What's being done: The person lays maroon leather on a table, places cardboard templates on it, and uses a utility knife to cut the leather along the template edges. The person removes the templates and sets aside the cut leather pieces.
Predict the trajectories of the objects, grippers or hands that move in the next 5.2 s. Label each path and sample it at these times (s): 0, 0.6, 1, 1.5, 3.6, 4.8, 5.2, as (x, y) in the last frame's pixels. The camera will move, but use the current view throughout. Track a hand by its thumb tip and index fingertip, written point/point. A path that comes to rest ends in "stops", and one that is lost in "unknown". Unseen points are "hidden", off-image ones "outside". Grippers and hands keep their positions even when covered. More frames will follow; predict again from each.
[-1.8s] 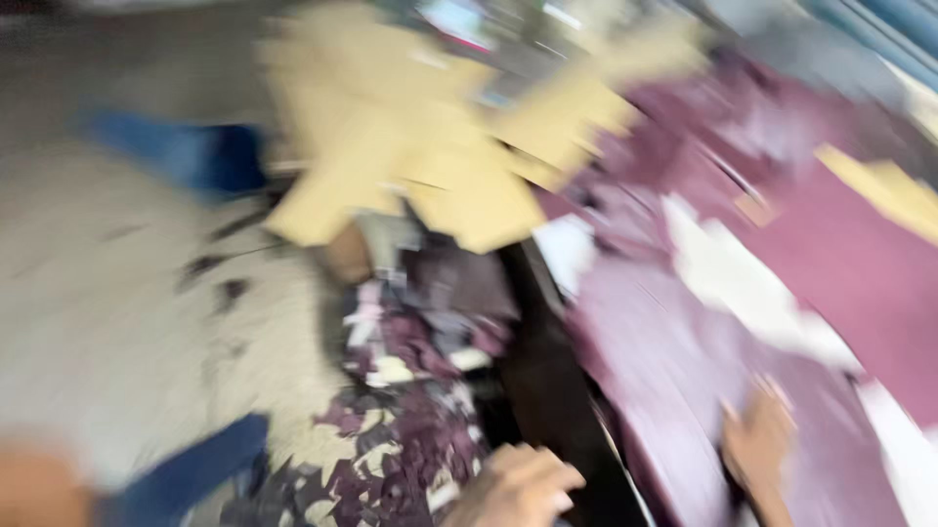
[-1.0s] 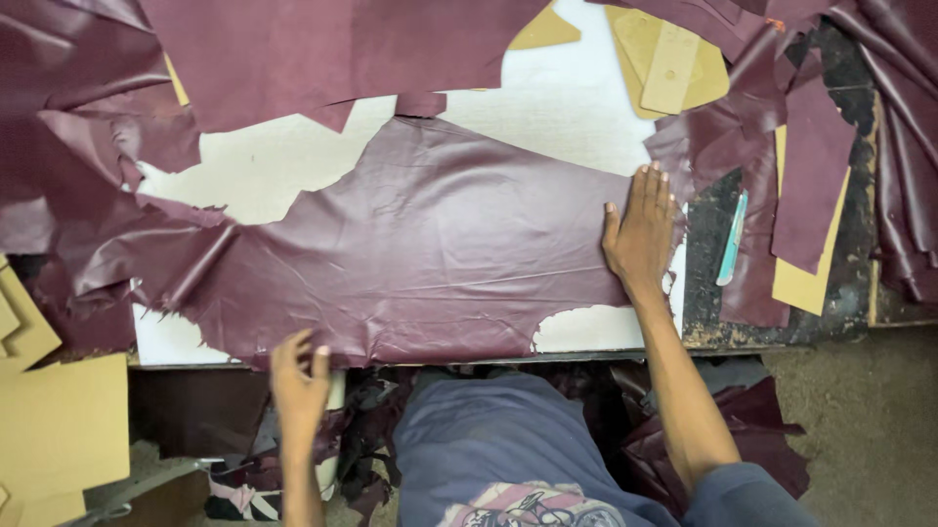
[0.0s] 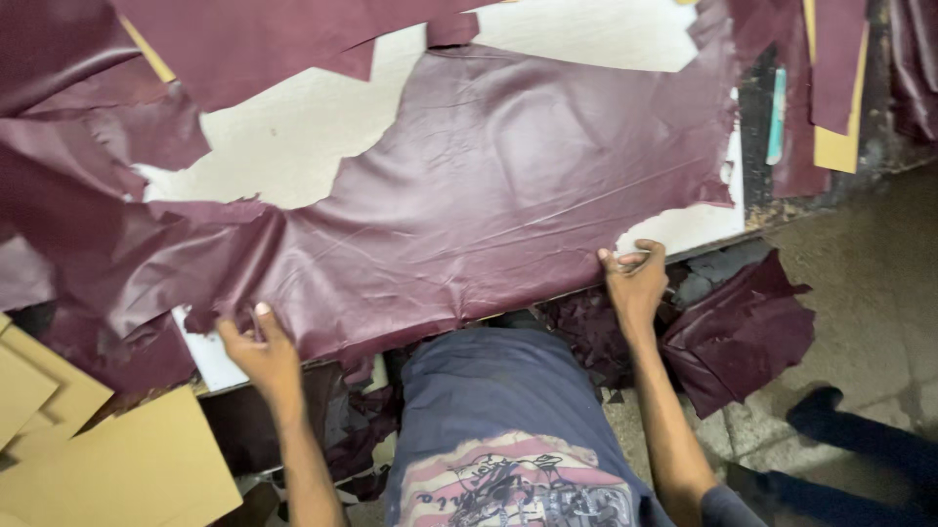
large maroon leather hide: (469, 198) (449, 218) (480, 200) (515, 184) (436, 224) (542, 133) (542, 133)
cut leather panel stacked on cardboard: (264, 32) (264, 32) (264, 32) (264, 32) hidden outside outside
left hand: (263, 304)/(236, 296) (258, 309)/(224, 300) (245, 322)/(223, 320) (247, 320)/(219, 316) (495, 271)/(481, 226) (437, 17)/outside (433, 5)/outside
right hand: (603, 254)/(633, 246) (603, 252)/(617, 258) (576, 222)/(611, 178) (636, 187)/(665, 148) outside/(586, 523) outside outside

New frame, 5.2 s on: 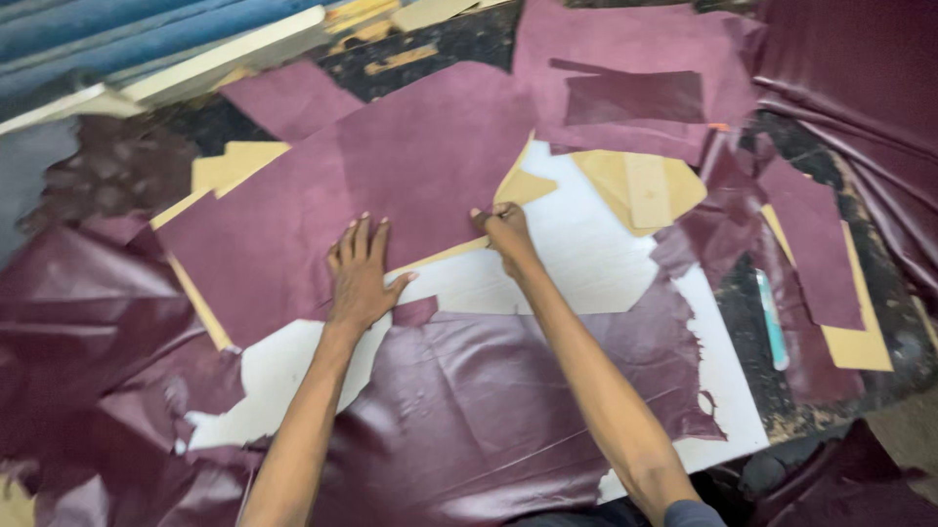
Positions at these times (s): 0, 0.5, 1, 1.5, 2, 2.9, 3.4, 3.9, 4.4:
long curved cardboard template: (525, 184) (525, 184) (426, 212) (636, 248) (615, 435) (517, 389) (537, 366) (535, 398) (674, 430)
cut leather panel stacked on cardboard: (352, 190) (198, 129) (190, 224) (267, 229) (288, 259) (288, 259) hidden hidden hidden
tapered maroon leather piece: hidden (368, 162) (368, 162) (368, 162) (435, 280) (360, 273) hidden hidden hidden
left hand: (414, 277)/(382, 223) (161, 190)/(171, 107) (236, 243)/(238, 188) (332, 285)/(317, 254) (407, 326)/(396, 286) (333, 373)/(315, 351) outside outside outside
right hand: (474, 211)/(488, 214) (491, 180)/(516, 149) (522, 230)/(537, 216) (896, 338)/(862, 327) (820, 526)/(811, 507) (679, 408)/(677, 400) (690, 410)/(692, 412) (663, 460)/(663, 465) (655, 493)/(655, 469)

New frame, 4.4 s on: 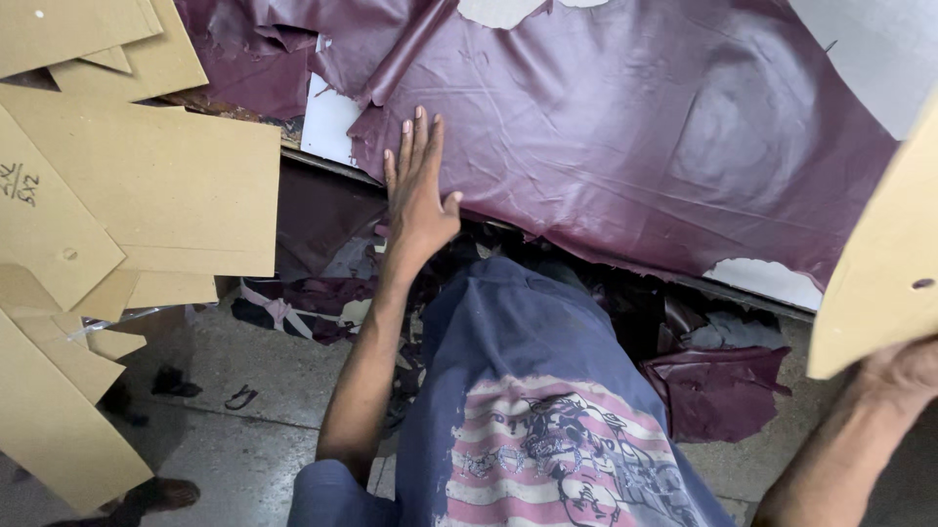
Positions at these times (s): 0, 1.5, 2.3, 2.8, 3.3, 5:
large maroon leather hide: (616, 132) (616, 132) (693, 105) (771, 126) (791, 78) (743, 83)
long curved cardboard template: (887, 256) (569, 159) (592, 157) (610, 160) (610, 160) (682, 133)
left hand: (450, 194)/(430, 115) (407, 163)/(407, 129) (551, 78)/(571, 55) outside outside (502, 34)/outside
right hand: (870, 285)/(875, 271) (715, 224)/(750, 202) (880, 203)/(912, 215) (937, 188)/(935, 215) unknown

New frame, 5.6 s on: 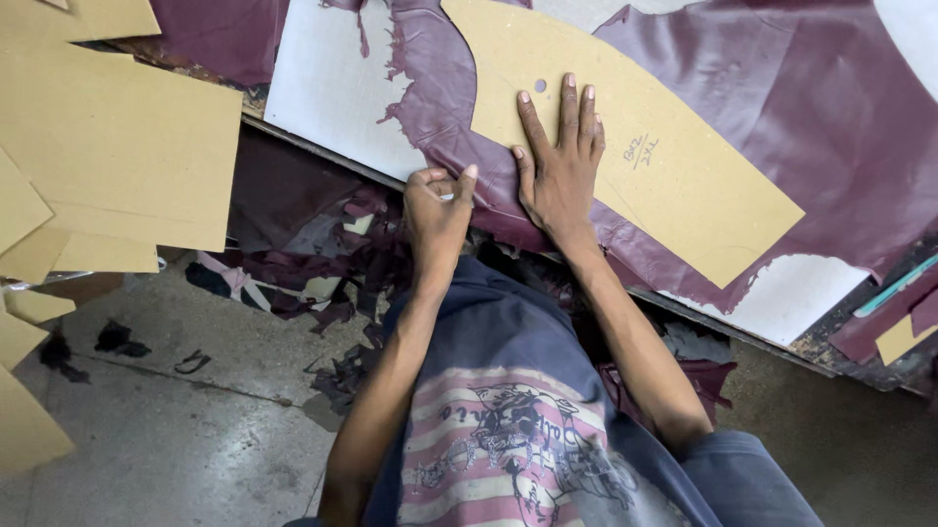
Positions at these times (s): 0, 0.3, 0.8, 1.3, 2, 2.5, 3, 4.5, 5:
large maroon leather hide: (718, 102) (723, 107) (722, 98) (680, 103) stops
long curved cardboard template: (630, 146) (633, 140) (637, 138) (631, 144) (640, 123) (837, 234) (893, 258) (919, 314) (858, 256)
left hand: (472, 174)/(453, 184) (472, 171)/(459, 210) (450, 186)/(446, 215) (472, 134)/(481, 113) (516, 146)/(508, 102) (569, 222)/(575, 179) (576, 170)/(566, 112) (656, 228)/(679, 193) (624, 182)/(624, 132)
right hand: (512, 148)/(520, 99) (513, 140)/(516, 94) (492, 161)/(485, 115) (620, 229)/(619, 212) (761, 248)/(787, 232) (895, 307)/(889, 289) (906, 373)/(909, 356) (934, 384)/outside (904, 336)/(893, 313)

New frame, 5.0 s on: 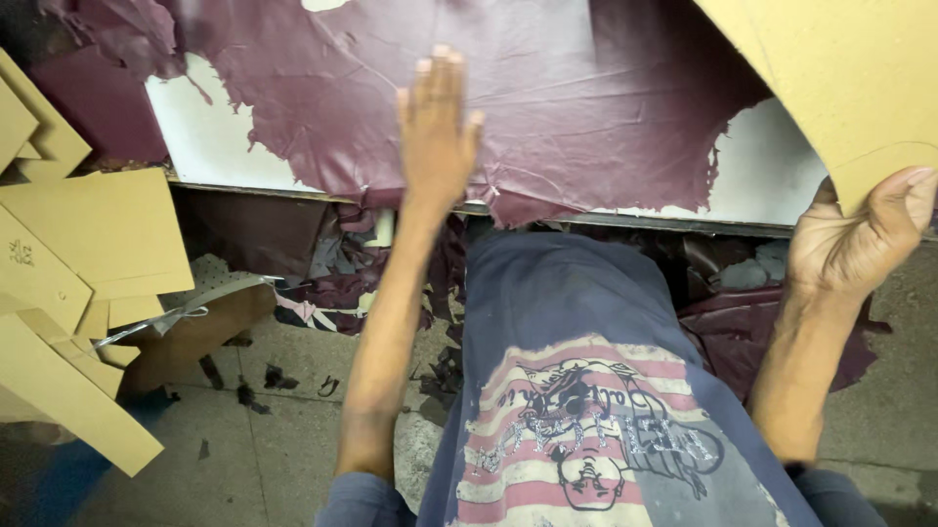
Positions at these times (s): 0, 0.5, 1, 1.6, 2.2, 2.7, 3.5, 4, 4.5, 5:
long curved cardboard template: (843, 73) (612, 105) (512, 96) (671, 152) (546, 93) (459, 91) (324, 195) (495, 89) stops
left hand: (476, 111)/(450, 61) (279, 128)/(240, 90) (281, 130)/(255, 89) (316, 66)/(303, 20) (285, 108)/(236, 63) (318, 125)/(245, 61) (338, 131)/(256, 61) stops
right hand: (924, 162)/(909, 134) (769, 206)/(775, 195) (668, 163)/(671, 171) (797, 254)/(803, 244) (681, 167)/(686, 155) (658, 145)/(666, 132) (386, 365)/(381, 306) (611, 215)/(634, 194) (651, 180)/(690, 153) (670, 198)/(696, 177)

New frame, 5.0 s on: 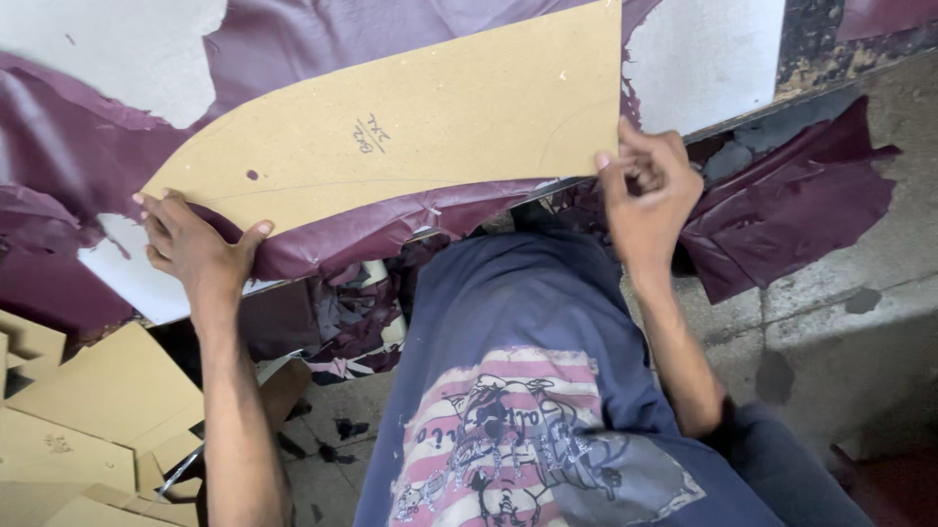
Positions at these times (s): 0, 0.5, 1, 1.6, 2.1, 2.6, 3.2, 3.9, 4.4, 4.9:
long curved cardboard template: (388, 129) (345, 168) (363, 137) (384, 131) (362, 134) (374, 138) (267, 185) (251, 186) (297, 158) (308, 165)
teal utility knife: outside outside outside outside outside outside outside (82, 248) (117, 162) (174, 124)
left hand: (273, 227)/(160, 191) (267, 230)/(159, 194) (263, 233)/(153, 193) (263, 235)/(139, 203) (266, 231)/(174, 208) (281, 216)/(205, 197) (252, 192)/(165, 197) (238, 200)/(213, 185) (318, 192)/(261, 177) (322, 189)/(238, 178)
right hand: (594, 162)/(609, 132) (480, 353)/(464, 335) (567, 234)/(581, 201) (604, 148)/(608, 110) outside outside (116, 239)/(71, 242) (99, 246)/(57, 237) (138, 191)/(106, 191) (187, 177)/(135, 160)

